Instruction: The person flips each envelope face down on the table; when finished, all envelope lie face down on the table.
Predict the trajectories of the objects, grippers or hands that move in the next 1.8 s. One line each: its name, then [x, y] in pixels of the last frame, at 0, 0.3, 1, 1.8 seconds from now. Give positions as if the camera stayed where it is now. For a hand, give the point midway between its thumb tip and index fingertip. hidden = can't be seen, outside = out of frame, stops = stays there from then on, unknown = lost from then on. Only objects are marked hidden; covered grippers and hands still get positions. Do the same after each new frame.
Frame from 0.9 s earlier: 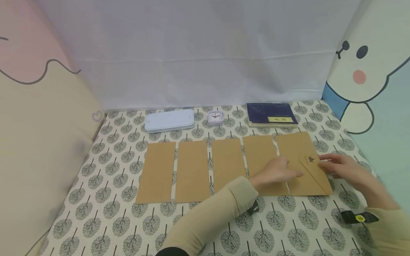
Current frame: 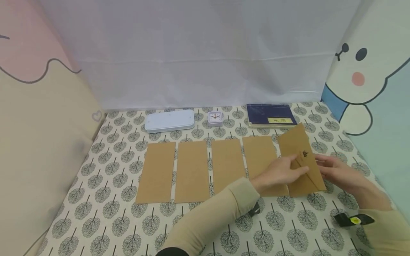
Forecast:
left hand: [303, 159] [304, 156] [300, 157] [293, 178]

